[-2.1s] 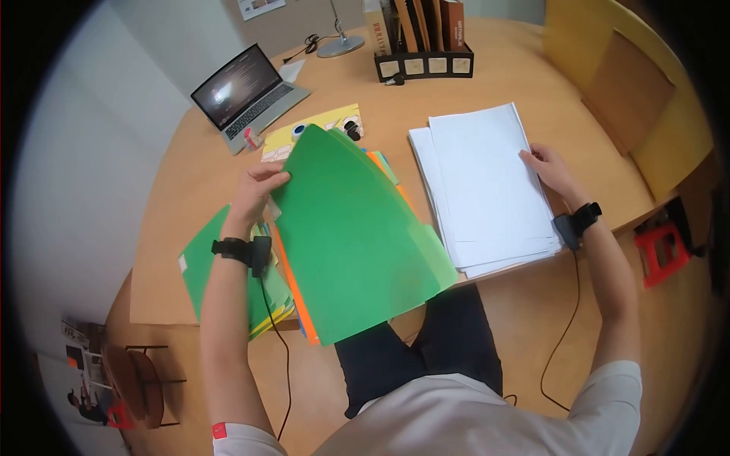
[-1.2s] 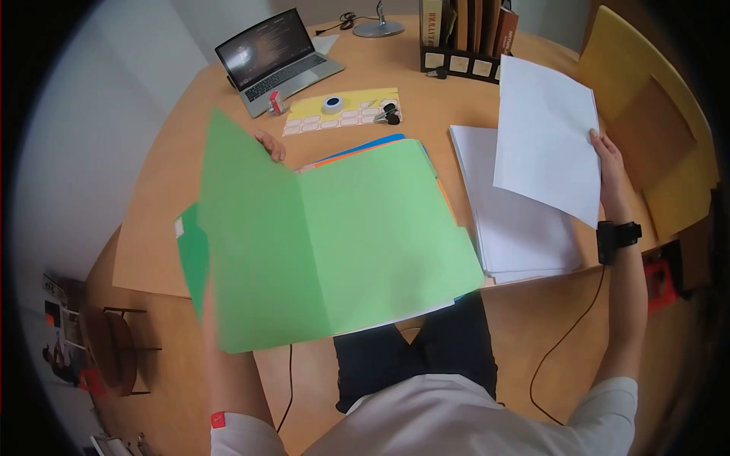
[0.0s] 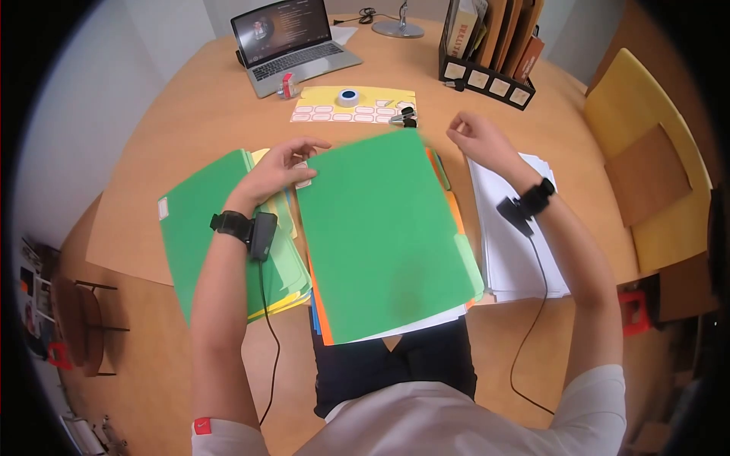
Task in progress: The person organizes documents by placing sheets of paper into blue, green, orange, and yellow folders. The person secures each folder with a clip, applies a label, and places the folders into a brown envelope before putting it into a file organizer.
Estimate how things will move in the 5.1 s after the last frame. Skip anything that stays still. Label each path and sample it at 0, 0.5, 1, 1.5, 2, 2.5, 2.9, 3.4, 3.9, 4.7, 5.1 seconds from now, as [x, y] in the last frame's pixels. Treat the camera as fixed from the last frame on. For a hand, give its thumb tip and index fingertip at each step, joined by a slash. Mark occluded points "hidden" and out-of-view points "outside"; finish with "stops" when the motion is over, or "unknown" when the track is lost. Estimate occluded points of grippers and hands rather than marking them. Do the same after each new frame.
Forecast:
green folder: [200, 217] [200, 217] [200, 217] [200, 217] [200, 217] [200, 217] [200, 217] [200, 217] [200, 217] [218, 240] [212, 241]
small black stapler: [405, 116] [403, 112] [372, 144] [415, 110] stops
left hand: [314, 173]/[325, 150] [314, 164]/[328, 161] [312, 164]/[326, 162] [313, 162]/[326, 160] [306, 161]/[323, 153] [304, 157]/[320, 141] [307, 160]/[322, 142] [329, 208]/[348, 168] [327, 164]/[336, 145] [200, 211]/[187, 172] [168, 184]/[162, 186]
right hand: [449, 135]/[455, 132] [397, 124]/[401, 107] [373, 158]/[374, 141] [409, 116]/[418, 102] [361, 118]/[370, 117] [315, 168]/[321, 165] [378, 127]/[385, 137] [513, 144]/[506, 158] stops

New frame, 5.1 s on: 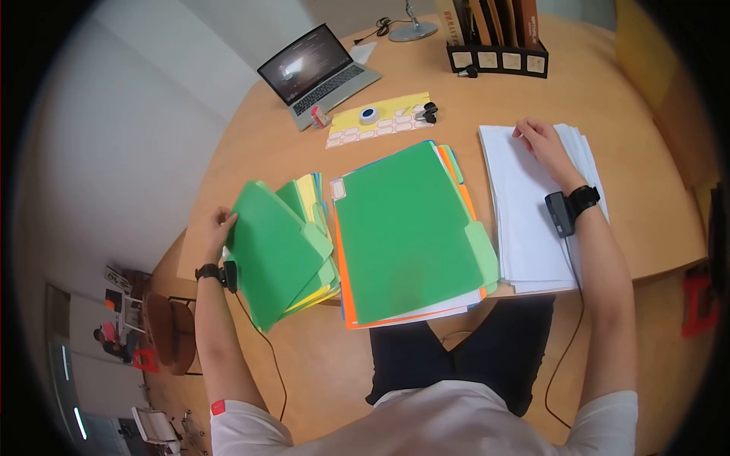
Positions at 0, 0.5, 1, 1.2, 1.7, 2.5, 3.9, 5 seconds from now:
green folder: [274, 253] [219, 243] [408, 239] [410, 235] [396, 238] [381, 242] [340, 239] [400, 239]
white paper sheet: [530, 207] [530, 207] [530, 207] [530, 207] [530, 207] [552, 206] [402, 231] hidden
left hand: [235, 214]/[231, 216] [188, 195]/[192, 191] [372, 163]/[369, 162] [378, 159]/[373, 158] [311, 151]/[318, 149] [299, 148]/[309, 151] [309, 147]/[317, 147] [359, 169]/[363, 166]
right hand: [519, 123]/[517, 140] [518, 123]/[514, 138] [519, 123]/[516, 138] [518, 122]/[516, 138] [514, 122]/[514, 139] [588, 179]/[598, 183] [437, 189]/[446, 191] [428, 123]/[433, 102]

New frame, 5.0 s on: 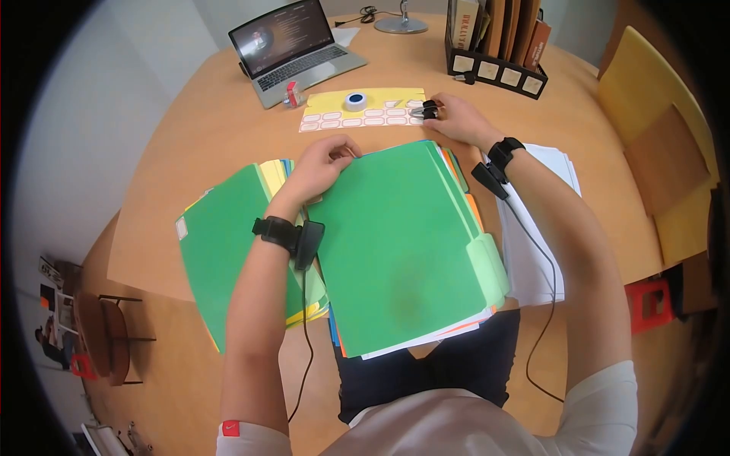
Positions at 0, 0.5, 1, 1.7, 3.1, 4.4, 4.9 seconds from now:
green folder: [219, 234] [219, 234] [219, 234] [219, 234] [219, 234] [234, 250] [200, 235]
small black stapler: [427, 111] [376, 143] [386, 125] hidden [418, 113] stops
left hand: [352, 161]/[357, 159] [351, 162]/[357, 158] [351, 162]/[353, 157] [324, 141]/[326, 137] [305, 133]/[308, 128] [191, 209]/[181, 206] [133, 163]/[141, 157]
right hand: [428, 122]/[434, 101] [382, 155]/[379, 130] [393, 137]/[394, 115] [369, 108]/[377, 112] [416, 137]/[420, 147] [537, 144]/[531, 160] [532, 143]/[527, 160]

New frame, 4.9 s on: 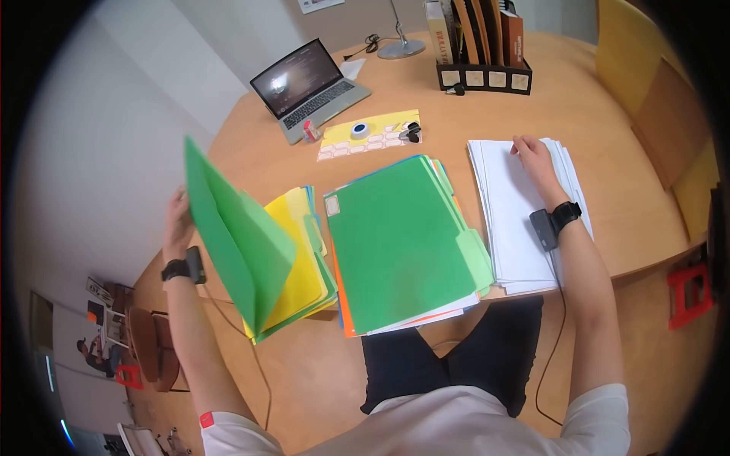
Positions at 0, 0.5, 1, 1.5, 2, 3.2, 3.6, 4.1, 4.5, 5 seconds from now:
green folder: [237, 242] [403, 229] [401, 236] [399, 233] [354, 253] [342, 253] [342, 250] [404, 244] stops
white paper sheet: [516, 217] [516, 217] [516, 217] [516, 217] [516, 217] [429, 227] [401, 239] hidden hidden hidden
small black stapler: [411, 132] [411, 132] [411, 132] [411, 132] [411, 132] [411, 132] [411, 132] [411, 132] [408, 128] [378, 163]
left hand: [186, 194]/[192, 190] [347, 176]/[341, 174] [350, 177]/[342, 174] [324, 170]/[330, 167] [293, 176]/[306, 179] [304, 166]/[314, 174] [325, 171]/[329, 168] [349, 190]/[357, 177] [344, 183]/[357, 177] [343, 184]/[357, 177]
right hand: [514, 138]/[515, 155] [517, 139]/[516, 155] [516, 138]/[517, 155] [517, 139]/[516, 156] [547, 172]/[569, 176] [444, 180]/[456, 184] [424, 189]/[441, 189] [418, 139]/[420, 116] [409, 137]/[407, 117] [386, 170]/[377, 153]

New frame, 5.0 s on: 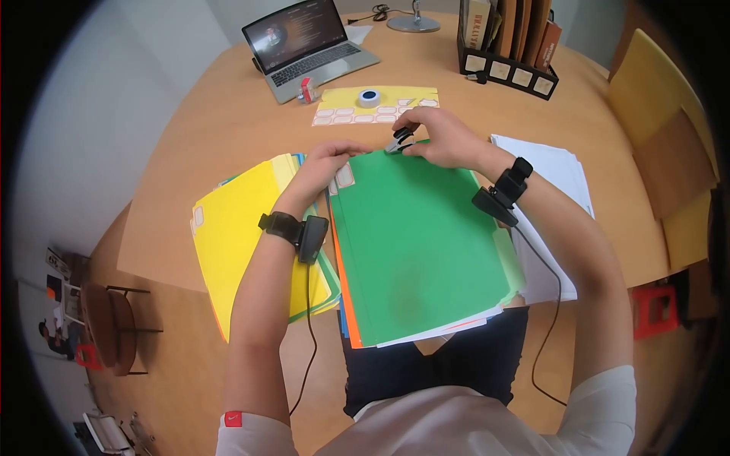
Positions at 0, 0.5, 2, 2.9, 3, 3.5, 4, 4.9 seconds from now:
yellow folder: [234, 222] [234, 222] [234, 222] [234, 222] [234, 222] [234, 222] [254, 240] [367, 220]
small black stapler: [399, 139] [439, 109] stops
left hand: [351, 157]/[368, 152] [351, 156]/[368, 150] [328, 124]/[352, 130] [351, 149]/[358, 148] [350, 146]/[357, 144] [279, 170]/[274, 146] [219, 204]/[207, 189] [264, 120]/[262, 117]
right hand: [409, 149]/[400, 127] [443, 119]/[441, 99] [345, 177]/[349, 163] [541, 130]/[536, 146] [541, 130]/[535, 147] [537, 132]/[531, 150] stops

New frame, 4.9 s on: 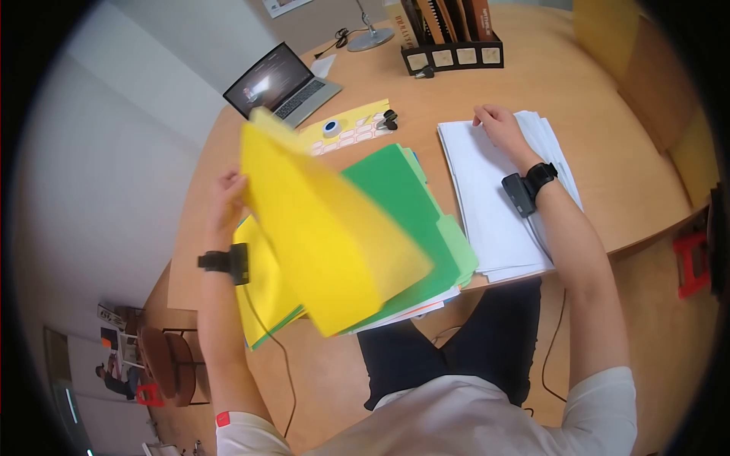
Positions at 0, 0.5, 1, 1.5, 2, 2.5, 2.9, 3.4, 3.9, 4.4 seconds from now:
yellow folder: [325, 234] [374, 240] [365, 239] [330, 252] [330, 253] [318, 260] [298, 264] [379, 236] [380, 243] [385, 249]
white paper sheet: [493, 199] [493, 199] [493, 199] [509, 194] [531, 152] [415, 200] [376, 238] hidden hidden hidden
small black stapler: [388, 120] [388, 120] [388, 120] [388, 120] [388, 120] [388, 120] [388, 120] [388, 120] [388, 118] [344, 161]
left hand: [240, 177]/[239, 175] [317, 171]/[319, 163] [286, 166]/[297, 171] [256, 165]/[282, 184] [260, 164]/[284, 182] [262, 164]/[284, 179] [265, 168]/[287, 180] [322, 175]/[320, 165] [328, 182]/[336, 175] [327, 184]/[337, 178]
right hand: [476, 108]/[478, 126] [476, 109]/[478, 126] [475, 106]/[477, 124] [540, 155]/[562, 159] [571, 109]/[574, 116] [422, 147]/[433, 146] [384, 177]/[398, 175] [410, 126]/[413, 114] [386, 130]/[389, 112] [349, 170]/[346, 152]

